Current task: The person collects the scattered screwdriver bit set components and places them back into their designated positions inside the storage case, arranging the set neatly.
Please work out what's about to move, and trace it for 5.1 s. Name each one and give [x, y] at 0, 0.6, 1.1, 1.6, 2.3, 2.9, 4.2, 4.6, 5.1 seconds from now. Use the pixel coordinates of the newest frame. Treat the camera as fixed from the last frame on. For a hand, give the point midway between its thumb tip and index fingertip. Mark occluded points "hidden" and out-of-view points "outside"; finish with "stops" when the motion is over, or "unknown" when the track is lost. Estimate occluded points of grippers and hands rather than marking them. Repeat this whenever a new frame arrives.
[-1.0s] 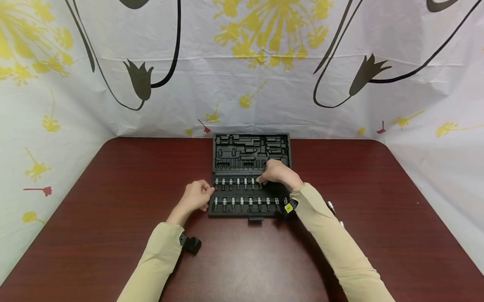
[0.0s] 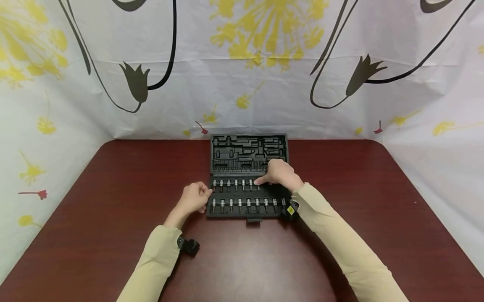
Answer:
silver socket bit: [329, 206] [329, 206] [329, 206] [329, 206] [329, 206] [331, 209] [297, 188] [283, 187] [270, 185]
right hand: [266, 184] [269, 180] [282, 181] [302, 186] [331, 202] [336, 209] [304, 186] [292, 182] [277, 179]

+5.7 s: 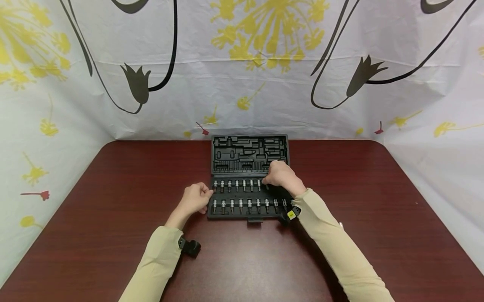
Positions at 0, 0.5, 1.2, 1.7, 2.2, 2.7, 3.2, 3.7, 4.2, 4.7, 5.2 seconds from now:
silver socket bit: [312, 208] [312, 208] [312, 208] [312, 208] [312, 208] [313, 209] [313, 210] [309, 206] [295, 193] [281, 185] [274, 185]
right hand: [272, 181] [274, 183] [284, 183] [296, 188] [308, 196] [317, 206] [317, 209] [314, 202] [302, 190] [288, 182] [280, 179]

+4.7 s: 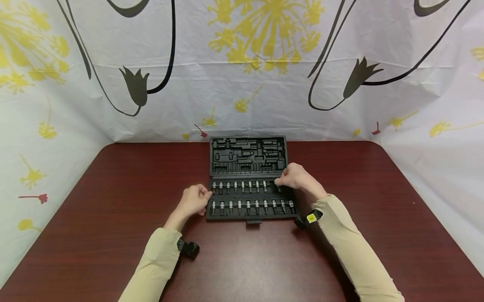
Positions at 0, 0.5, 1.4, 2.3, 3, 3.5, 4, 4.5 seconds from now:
right hand: [286, 182] [279, 179] [279, 183] [283, 183] [303, 189] [316, 198] [326, 209] [329, 214]

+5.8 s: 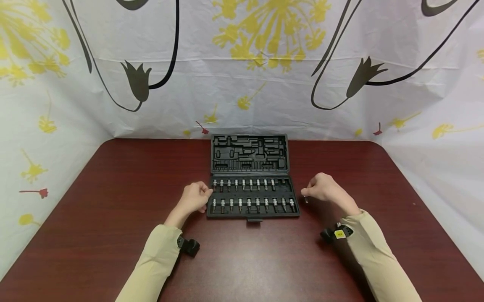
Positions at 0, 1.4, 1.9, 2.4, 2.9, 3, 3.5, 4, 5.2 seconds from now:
silver socket bit: [306, 198] [280, 184] stops
right hand: [311, 195] [286, 179] [286, 181] [289, 182] [294, 183] [296, 184] [308, 189] [320, 200] [347, 228]

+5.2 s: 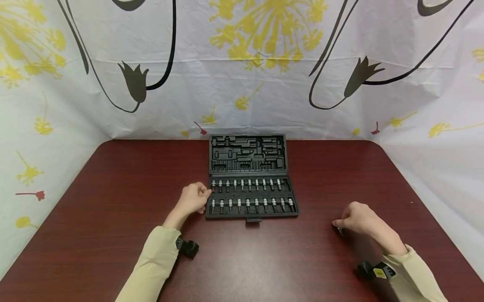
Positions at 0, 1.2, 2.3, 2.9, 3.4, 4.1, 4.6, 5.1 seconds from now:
silver socket bit: [339, 228] [311, 198] [286, 184] stops
left hand: [213, 194] [214, 194] [213, 194] [214, 194] [214, 193] [209, 138] [211, 134] [210, 133]
right hand: [345, 227] [317, 195] [292, 182] [291, 183] [296, 177] [292, 137] [292, 133] [295, 134]

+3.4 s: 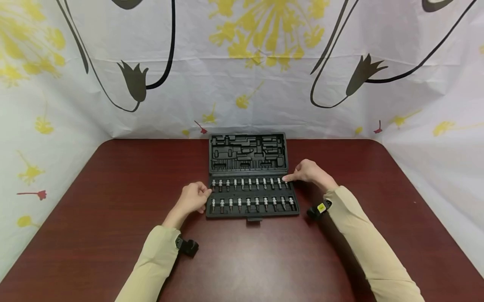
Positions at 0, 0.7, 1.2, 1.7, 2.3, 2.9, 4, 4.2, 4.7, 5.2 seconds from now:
black plastic storage case: [250, 175] [249, 175] [250, 174] [250, 174] [251, 175] [252, 178] [254, 191] stops
left hand: [214, 192] [209, 137] [211, 133] [210, 132] [209, 135] [208, 144] [208, 188] [209, 195] [213, 206] [217, 212]
right hand: [296, 176] [292, 136] [292, 132] [295, 133] [299, 136] [304, 144] [309, 190] [309, 197] [305, 210] [302, 215]

